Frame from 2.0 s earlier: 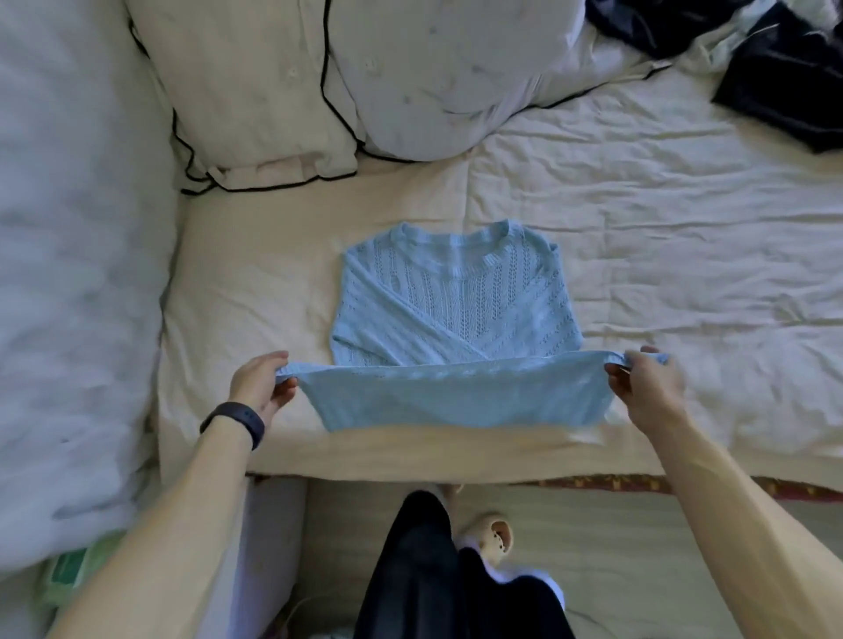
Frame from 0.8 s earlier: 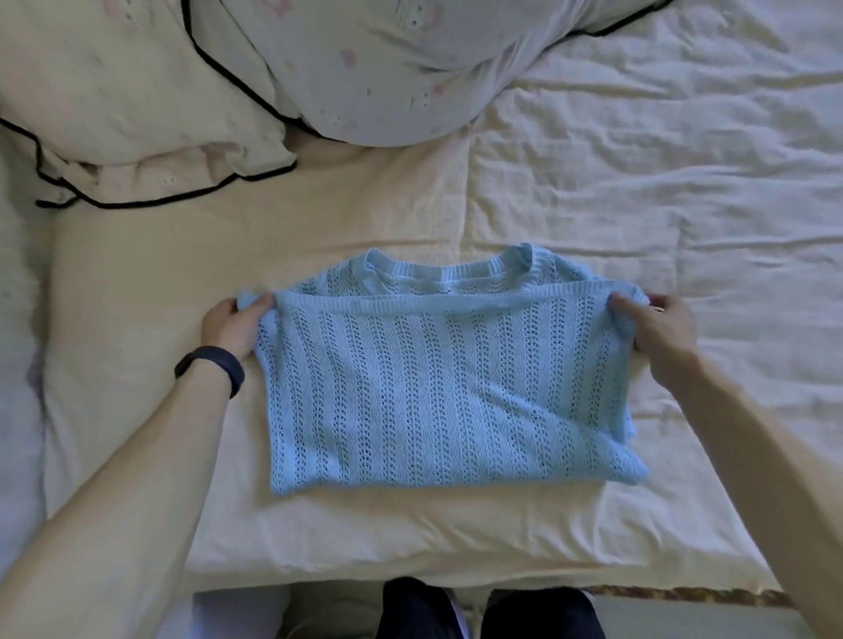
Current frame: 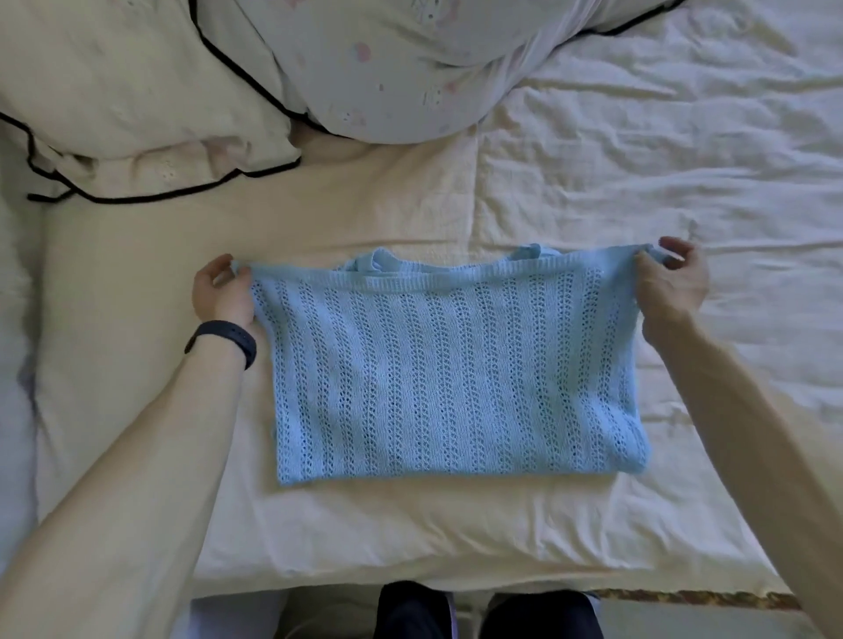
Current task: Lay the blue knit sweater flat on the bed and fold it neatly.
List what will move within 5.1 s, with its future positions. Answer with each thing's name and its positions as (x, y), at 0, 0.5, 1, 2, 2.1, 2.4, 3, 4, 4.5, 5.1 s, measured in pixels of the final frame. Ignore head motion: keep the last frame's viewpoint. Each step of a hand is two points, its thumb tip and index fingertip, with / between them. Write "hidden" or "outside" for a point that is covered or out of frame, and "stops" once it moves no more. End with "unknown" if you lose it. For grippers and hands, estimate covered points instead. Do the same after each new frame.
light blue knit sweater: (454, 369) (456, 369) (455, 367) (454, 356) (453, 356) (456, 417) (451, 413) (451, 413) (478, 419) (451, 442)
left hand: (248, 269)/(233, 260) (341, 288)/(339, 264) (325, 246)/(320, 257) (311, 453)/(328, 452) (287, 447)/(296, 441) (245, 510)/(250, 498) (430, 418)/(424, 372) (644, 520)/(652, 455) (658, 492)/(637, 472) (539, 548)/(527, 518)
right hand: (640, 248)/(658, 242) (571, 264)/(572, 229) (583, 269)/(588, 257) (601, 435)/(587, 439) (607, 434)/(606, 430) (671, 488)/(681, 482) (452, 420)/(461, 374) (702, 439)/(716, 394) (682, 398)/(663, 410) (600, 364)/(620, 351)

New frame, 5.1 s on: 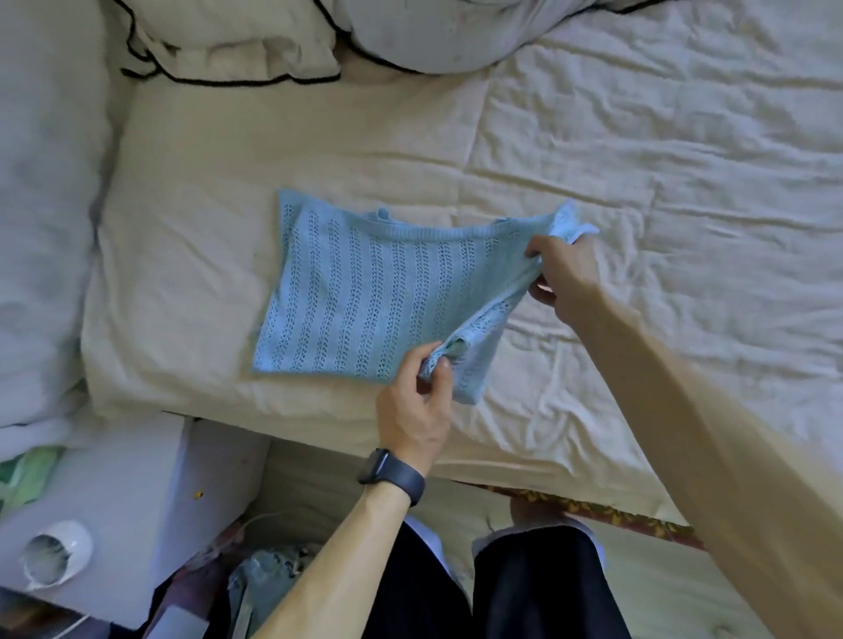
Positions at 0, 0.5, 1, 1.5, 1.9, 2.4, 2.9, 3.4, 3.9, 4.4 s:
light blue knit sweater: (402, 300) (327, 292) (293, 274) (333, 290) (340, 291) (342, 291) (342, 291) (340, 294) (346, 347) (319, 419)
left hand: (443, 360)/(442, 347) (251, 352)/(253, 344) (261, 353)/(243, 322) (362, 263)/(376, 234) (422, 239)/(400, 233) (387, 273)/(388, 227) (359, 370)/(357, 325) (270, 333)/(265, 353) (262, 396)/(266, 399) (235, 450)/(235, 426)
right hand: (530, 255)/(547, 245) (284, 234)/(304, 214) (284, 264)/(297, 252) (351, 343)/(382, 337) (366, 356)/(376, 369) (375, 361)/(406, 364) (361, 255)/(383, 224) (368, 375)/(374, 381) (393, 423)/(405, 438) (392, 477)/(391, 472)

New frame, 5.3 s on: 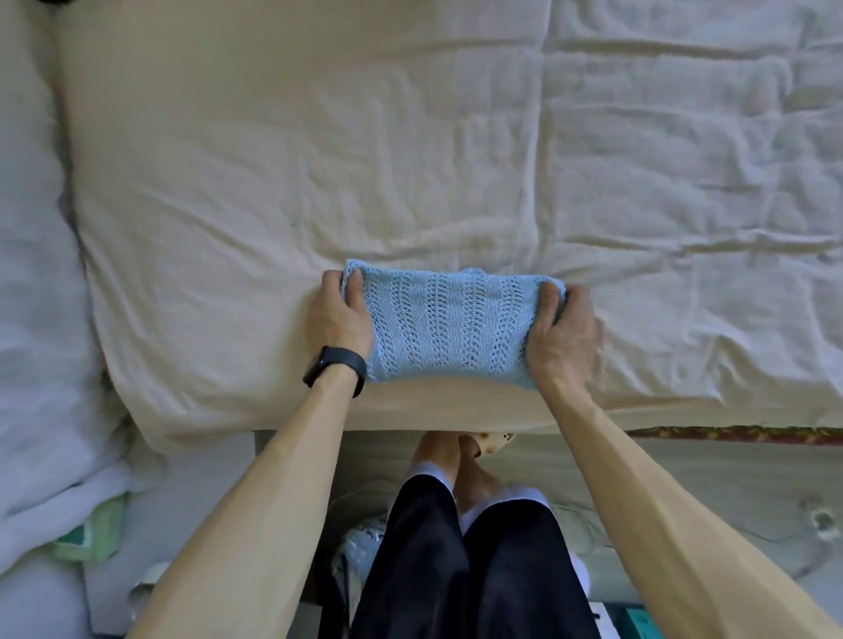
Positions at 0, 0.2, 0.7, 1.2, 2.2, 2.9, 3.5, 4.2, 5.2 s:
light blue knit sweater: (452, 325) (457, 324) (466, 319) (772, 360) hidden outside outside outside outside
left hand: (349, 270)/(347, 290) (375, 272)/(347, 282) (390, 262)/(383, 267) (652, 202)/(596, 245) unknown
right hand: (555, 286)/(553, 302) (545, 283)/(552, 298) (540, 277)/(535, 298) outside unknown

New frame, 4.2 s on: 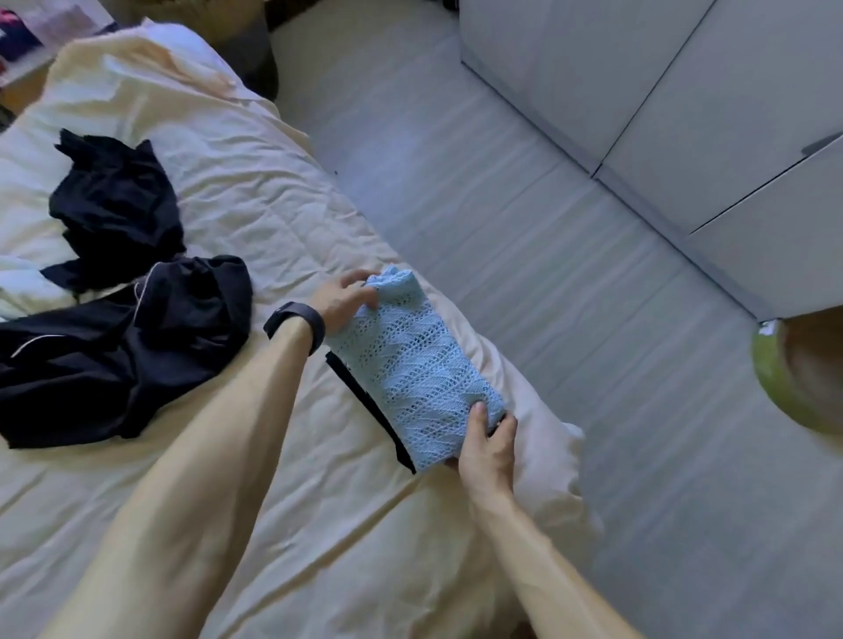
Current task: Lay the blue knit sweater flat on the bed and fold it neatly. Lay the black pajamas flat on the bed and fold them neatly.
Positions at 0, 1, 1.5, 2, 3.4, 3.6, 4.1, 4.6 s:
black pajama shirt with white piping: (121, 353) (121, 353) (121, 353) (121, 353) (121, 353) (121, 353) (162, 383) outside
left hand: (379, 300)/(387, 278) (417, 347)/(412, 311) (414, 353)/(409, 316) (420, 350)/(414, 315) (157, 459)/(150, 425) (190, 415)/(185, 371) (228, 476)/(233, 458) outside
right hand: (479, 403)/(490, 406) (409, 400)/(433, 358) (406, 408)/(427, 369) (406, 414)/(427, 371) (257, 433)/(256, 405) (276, 426)/(270, 394) (279, 423)/(275, 390) outside

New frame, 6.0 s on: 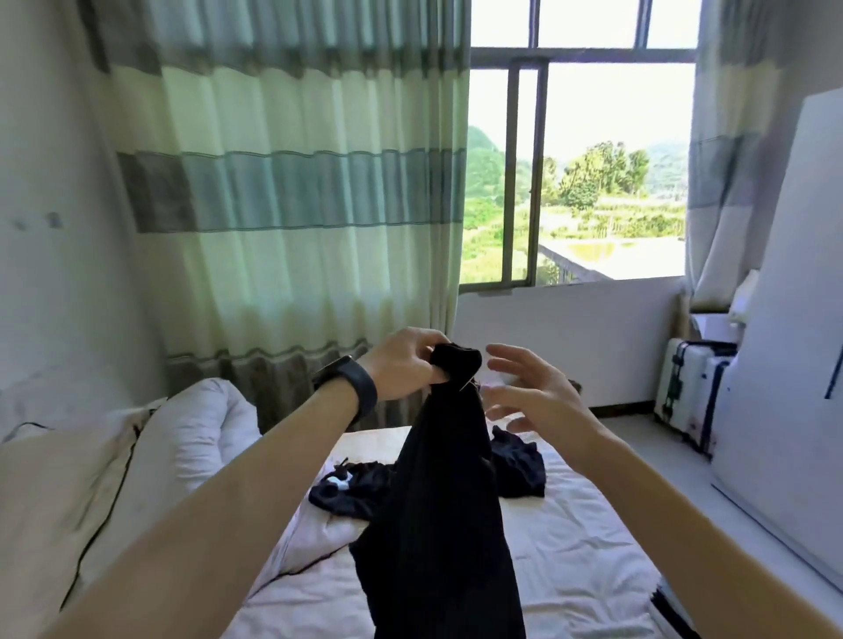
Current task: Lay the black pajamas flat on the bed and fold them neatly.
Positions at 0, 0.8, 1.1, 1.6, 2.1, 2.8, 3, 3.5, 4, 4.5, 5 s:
black pajama shirt with white piping: (445, 520) (402, 491) (366, 498) (256, 551) (239, 541) (268, 533) (309, 548) (305, 612) outside outside outside
left hand: (444, 376)/(455, 363) (392, 359)/(381, 357) (359, 363)/(347, 361) (276, 442)/(259, 444) (212, 404)/(213, 414) (233, 385)/(231, 388) (242, 477)/(226, 491) (228, 494)/(227, 511) (223, 522)/(217, 523) (194, 552)/(211, 533) (181, 565)/(196, 531)
right hand: (481, 388)/(481, 350) (399, 378)/(404, 391) (345, 386)/(363, 390) (289, 386)/(286, 401) (306, 392)/(318, 396) (335, 366)/(334, 386) (348, 365)/(349, 387) (394, 459)/(402, 486) (388, 549)/(377, 558) (371, 601)/(379, 613) (391, 630)/outside

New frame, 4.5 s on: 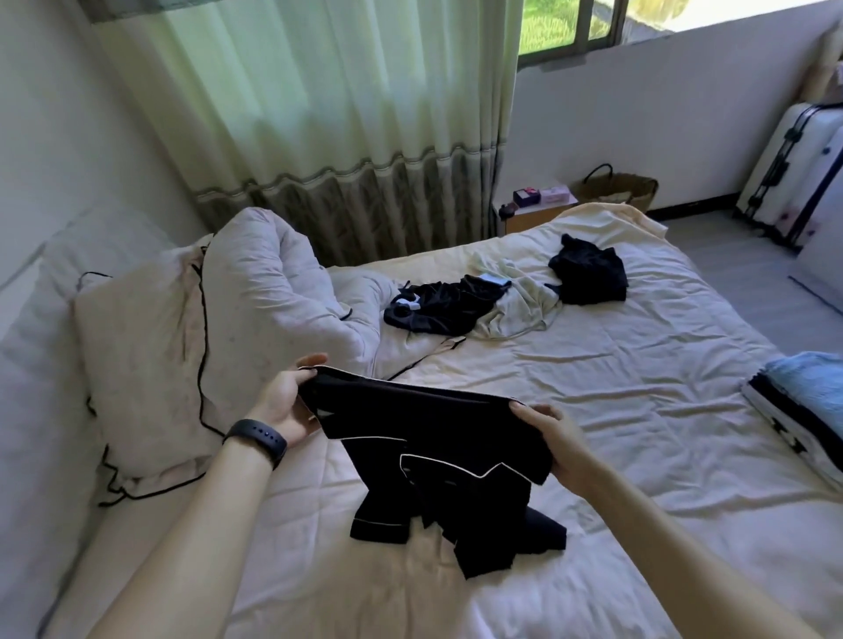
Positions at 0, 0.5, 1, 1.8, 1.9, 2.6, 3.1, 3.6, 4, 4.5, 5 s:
black pajama shirt with white piping: (441, 468) (439, 475) (446, 471) (431, 476) (430, 469) (373, 372) (362, 392) (355, 427) (350, 445) (386, 512) outside
left hand: (315, 378)/(328, 359) (306, 389)/(309, 358) (323, 378)/(337, 361) (343, 394)/(338, 391) (345, 367)/(342, 377) (254, 223)/(255, 235) (277, 276)/(278, 287) (254, 342)/(225, 320) (228, 336)/(239, 332) (196, 393)/(201, 388) outside
right hand: (509, 409)/(513, 417) (529, 430)/(525, 442) (489, 426)/(495, 397) (485, 422)/(505, 412) (484, 425)/(506, 410) (462, 211)/(455, 219) (440, 220)/(448, 265) (417, 287)/(442, 285) (439, 353)/(479, 345) (530, 410)/(557, 419) outside

